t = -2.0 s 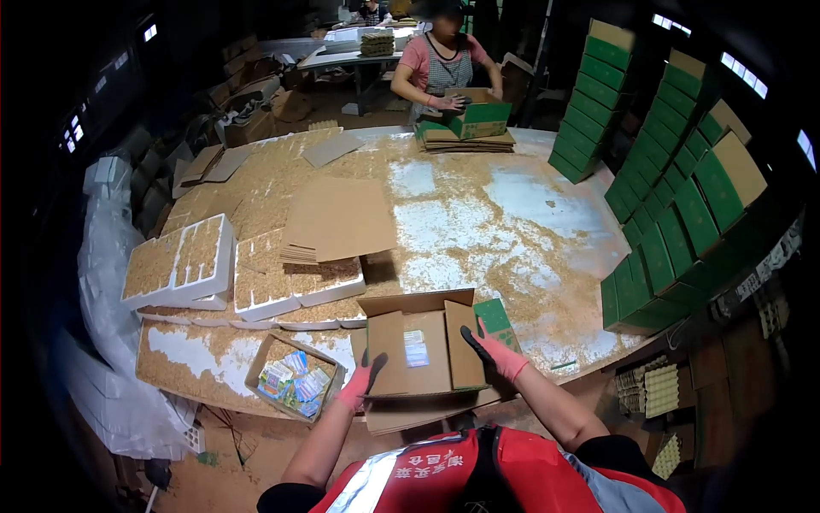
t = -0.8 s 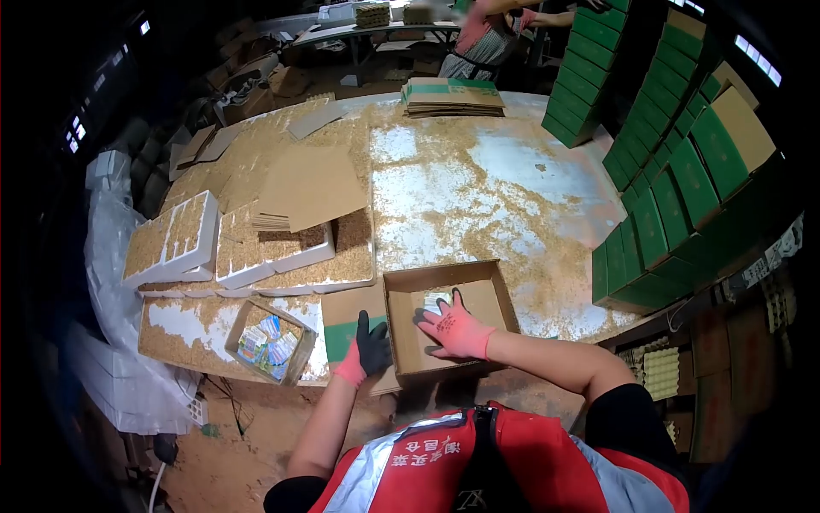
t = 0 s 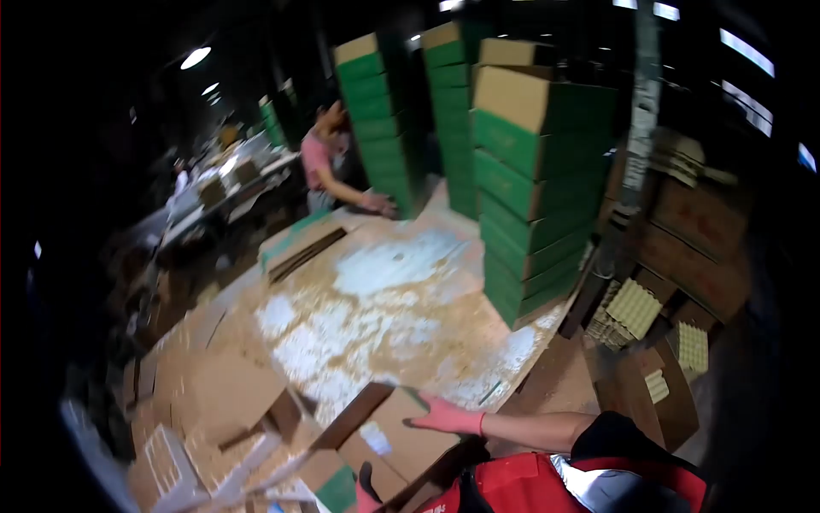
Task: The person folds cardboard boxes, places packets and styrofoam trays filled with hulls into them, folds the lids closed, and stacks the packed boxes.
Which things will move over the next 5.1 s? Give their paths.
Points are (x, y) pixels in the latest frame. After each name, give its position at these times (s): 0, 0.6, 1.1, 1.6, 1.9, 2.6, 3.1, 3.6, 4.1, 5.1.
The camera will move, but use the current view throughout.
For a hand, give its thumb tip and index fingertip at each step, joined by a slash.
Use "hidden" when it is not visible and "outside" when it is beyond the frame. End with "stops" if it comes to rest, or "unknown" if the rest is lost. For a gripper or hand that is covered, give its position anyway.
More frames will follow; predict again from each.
green cardboard box: (391, 446) (341, 99) (505, 72) (516, 76) (498, 92) (573, 84) (511, 74) stops
stack of green boxes: (538, 205) (538, 205) (538, 205) (538, 205) (529, 202) (564, 169) (558, 190) stops
green cardboard box: (327, 481) (327, 481) (327, 481) (327, 481) (327, 481) (327, 481) (327, 481) (372, 477) (362, 510) (353, 492)
left hand: (376, 457)/(378, 449) (369, 119)/(398, 116) (511, 60)/(518, 79) (451, 105)/(449, 112) (502, 282)/(513, 285) (559, 238)/(569, 240) (530, 313)/(524, 314) outside (348, 491)/(324, 479) (333, 488)/(320, 471)
right hand: (410, 417)/(419, 389) (617, 103)/(623, 102) (596, 115)/(591, 100) (587, 40)/(587, 18) (572, 54)/(576, 30) (616, 47)/(607, 41) (600, 100)/(604, 85) (445, 466)/(418, 465) (371, 455)/(334, 451) (341, 453)/(324, 440)

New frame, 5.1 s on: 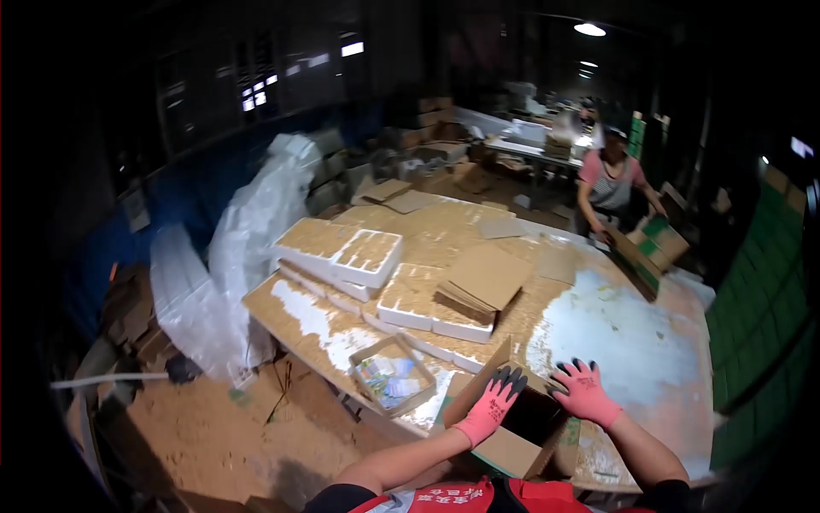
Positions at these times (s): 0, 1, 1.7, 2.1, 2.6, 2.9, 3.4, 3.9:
green cardboard box: (512, 423) (509, 405) (497, 408) (503, 403) (503, 406) (476, 395) (511, 394) (511, 390)
styrofoam tray of hulls: (464, 321) (464, 321) (464, 321) (463, 311) (488, 307) (549, 389) (504, 391) (500, 397)
pile of cardboard sheets: (484, 281) (484, 281) (477, 264) (469, 258) stops
left hand: (505, 407)/(514, 390) (463, 438)/(464, 429) (458, 398)/(448, 384) (461, 391)/(454, 378) (460, 392)/(457, 379) (474, 368)/(479, 369) (464, 377)/(463, 371) (481, 297)/(487, 291)
right hand: (555, 396)/(555, 379) (515, 411)/(514, 390) (473, 289)/(474, 276) (476, 326)/(493, 328) (519, 320)/(516, 316) (596, 354)/(591, 356) (542, 382)/(546, 366) (501, 404)/(504, 395)

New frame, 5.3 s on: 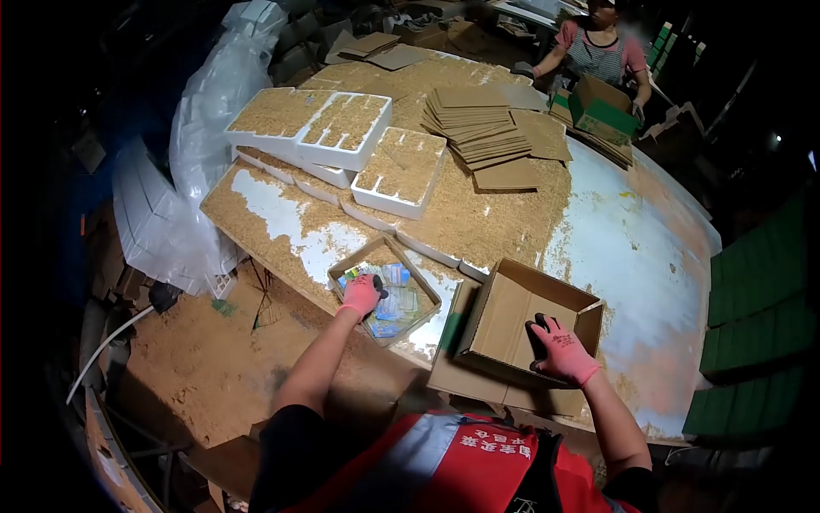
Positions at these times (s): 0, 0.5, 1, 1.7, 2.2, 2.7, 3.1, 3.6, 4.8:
green cardboard box: (528, 327) (547, 328) (519, 327) (657, 371) (646, 379) stops
green cardboard box: (468, 372) (468, 372) (468, 372) (468, 372) (466, 345) (416, 300) (436, 295) (448, 263) (440, 304)
cardboard sheet: (523, 327) (543, 334) (516, 339) (659, 370) (656, 383) (656, 383) (656, 383) hidden hidden
small printed packet: (361, 276) (491, 270) (503, 320) hidden hidden hidden hidden hidden hidden
small carton of packets: (386, 290) (386, 290) (386, 290) (386, 290) (386, 290) (299, 243) stops
left hand: (384, 295)/(374, 285) (487, 279)/(484, 268) (472, 317)/(470, 303) (641, 362)/(633, 367) (515, 346)/(512, 317) (320, 293)/(313, 267) (426, 342)/(435, 313) (432, 389)/(441, 385) (408, 344)/(402, 301)
right hand: (537, 362)/(535, 327) (581, 351)/(587, 328) (551, 345)/(563, 333) (600, 408)/(612, 401) (551, 404)/(579, 376) (453, 394)/(460, 364) (508, 381)/(512, 356) (438, 293)/(430, 250) (455, 273)/(473, 255)

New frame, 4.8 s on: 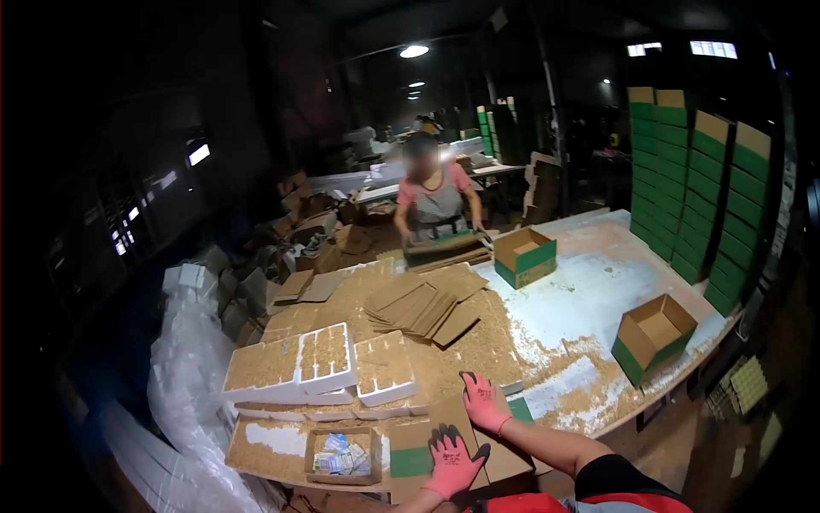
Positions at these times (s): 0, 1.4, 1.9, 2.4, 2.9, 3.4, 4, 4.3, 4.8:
green cardboard box: (477, 442) (461, 432) (456, 433) (443, 431) (462, 419) (459, 417) stops
styrofoam tray of hulls: (480, 363) (483, 368) (508, 325) (483, 424) (465, 431) (459, 441) stops
cardboard sheet: hidden hidden hidden hidden hidden (422, 308) (413, 379) (465, 401) (408, 345)
left hand: (473, 455)/(448, 435) (422, 459)/(410, 449) (417, 456)/(407, 444) (425, 417)/(430, 413) (409, 431)/(402, 422) (405, 435)/(394, 424) (333, 457)/(321, 454) (330, 455)/(322, 454) (314, 447)/(304, 441)
right hand: (467, 392)/(468, 374) (505, 377)/(521, 368) (541, 324)/(540, 327) (510, 387)/(513, 390) (485, 410)/(485, 406) (423, 329)/(423, 330) (452, 384)/(443, 383) (488, 432)/(482, 436) (469, 365)/(452, 349)

